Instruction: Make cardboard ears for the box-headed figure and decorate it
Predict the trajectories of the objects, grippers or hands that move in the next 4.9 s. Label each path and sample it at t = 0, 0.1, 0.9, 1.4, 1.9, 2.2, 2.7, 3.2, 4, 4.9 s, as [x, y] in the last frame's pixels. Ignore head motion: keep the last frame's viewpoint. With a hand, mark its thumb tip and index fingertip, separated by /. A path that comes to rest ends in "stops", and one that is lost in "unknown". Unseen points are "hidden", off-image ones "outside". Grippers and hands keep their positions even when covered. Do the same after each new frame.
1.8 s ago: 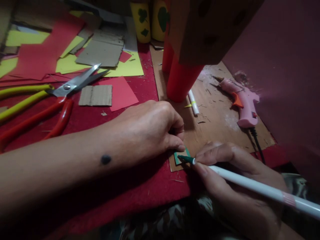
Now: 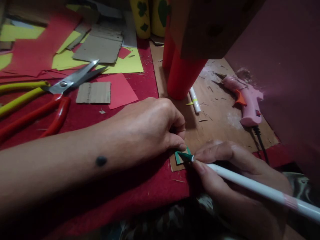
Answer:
white marker with green tip: [250, 185] [250, 186] [252, 187] [262, 188] [257, 187] [257, 188] [255, 186] [255, 186] [254, 190] [260, 185]
left hand: [183, 144]/[179, 145] [183, 144]/[178, 145] [182, 144]/[178, 145] [188, 135]/[174, 147] [187, 136]/[175, 146] [187, 136]/[177, 144] [187, 136]/[177, 144] [185, 135]/[176, 144] [188, 136]/[179, 144] [189, 137]/[179, 143]
right hand: [198, 160]/[201, 171] [199, 161]/[203, 171] [190, 160]/[202, 171] [203, 163]/[212, 174] [197, 158]/[199, 165] [198, 159]/[199, 168] [197, 158]/[201, 165] [196, 156]/[195, 164] [199, 165]/[204, 177] [203, 168]/[215, 183]

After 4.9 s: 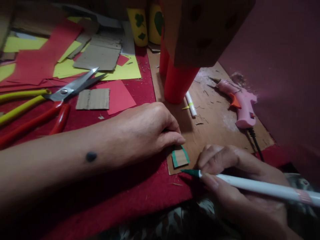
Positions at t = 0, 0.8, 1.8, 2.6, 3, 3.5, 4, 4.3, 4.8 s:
white marker with green tip: [253, 187] [247, 193] [263, 195] [260, 195] [259, 196] [261, 193] [261, 195] [258, 191] [260, 195]
left hand: [185, 140]/[177, 146] [185, 140]/[176, 147] [183, 153]/[172, 153] stops
right hand: [200, 171]/[210, 186] [194, 170]/[200, 182] [209, 171]/[217, 185] [206, 166]/[212, 178] [205, 166]/[211, 178] [206, 168]/[214, 180] [206, 169]/[214, 182] [203, 164]/[208, 173] [207, 168]/[214, 181]

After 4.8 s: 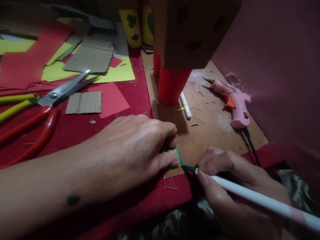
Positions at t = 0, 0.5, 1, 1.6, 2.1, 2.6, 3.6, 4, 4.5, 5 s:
white marker with green tip: [254, 197] [255, 196] [254, 194] [251, 192] [253, 195] [254, 194] [268, 192] [274, 195] [272, 201] [268, 195]
left hand: [179, 155]/[168, 153] [177, 156]/[167, 154] [179, 155]/[167, 154] [176, 155]/[166, 153] [180, 155]/[167, 154] [179, 156]/[167, 155] [168, 123]/[164, 131] [170, 132]/[168, 131] [175, 142]/[173, 134] [176, 156]/[170, 140]
right hand: [202, 170]/[209, 184] [202, 170]/[211, 184] [199, 164]/[205, 174] [198, 161]/[201, 173] [199, 164]/[205, 180] [197, 164]/[204, 177] [207, 166]/[214, 177] [211, 160]/[209, 156] [208, 161]/[206, 161] [207, 159]/[204, 162]

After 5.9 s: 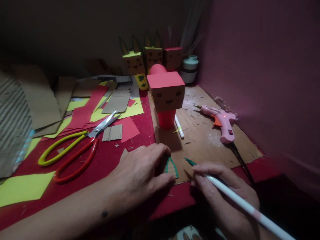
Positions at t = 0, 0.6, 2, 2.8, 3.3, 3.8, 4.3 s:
white marker with green tip: [239, 201] [235, 198] hidden [230, 194] [254, 191] [252, 196] [243, 198]
pointed cardboard ear: [171, 168] [171, 169] [163, 142] stops
pointed cardboard ear: [124, 155] [124, 155] [125, 160] [126, 158] [176, 177] [176, 172] [179, 171]
left hand: [171, 174]/[168, 161] [169, 172]/[165, 166] [126, 160]/[125, 153] [129, 161]/[119, 156] [179, 173]/[169, 174] [170, 170]/[164, 171] [171, 171]/[169, 173]

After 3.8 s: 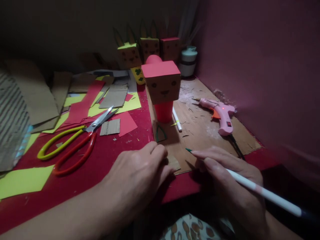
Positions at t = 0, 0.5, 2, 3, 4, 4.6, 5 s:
white marker with green tip: [247, 183] [238, 186] [215, 174] [214, 173] stops
left hand: [167, 161]/[161, 163] [168, 163]/[167, 165] [166, 168]/[175, 168] [167, 161]/[172, 171] [166, 164]/[172, 178] [167, 169]/[172, 181] [167, 168]/[170, 180]
right hand: [201, 159]/[192, 155] [195, 162]/[189, 154] [183, 159]/[184, 162] stops

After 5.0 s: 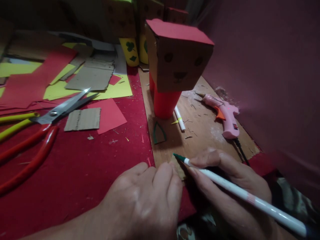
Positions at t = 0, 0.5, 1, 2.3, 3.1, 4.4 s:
white marker with green tip: [239, 191] [243, 195] [240, 194] [242, 199] [244, 200] [243, 197]
left hand: [173, 185]/[172, 197] [174, 183]/[173, 195] [172, 185]/[172, 195] [174, 180]/[176, 167] [171, 185]/[173, 172] [173, 183]/[174, 169]
right hand: [190, 169]/[194, 173] [193, 172]/[201, 180] [192, 170]/[199, 176] [194, 171]/[196, 180] [196, 170]/[201, 182] [193, 169]/[197, 177]

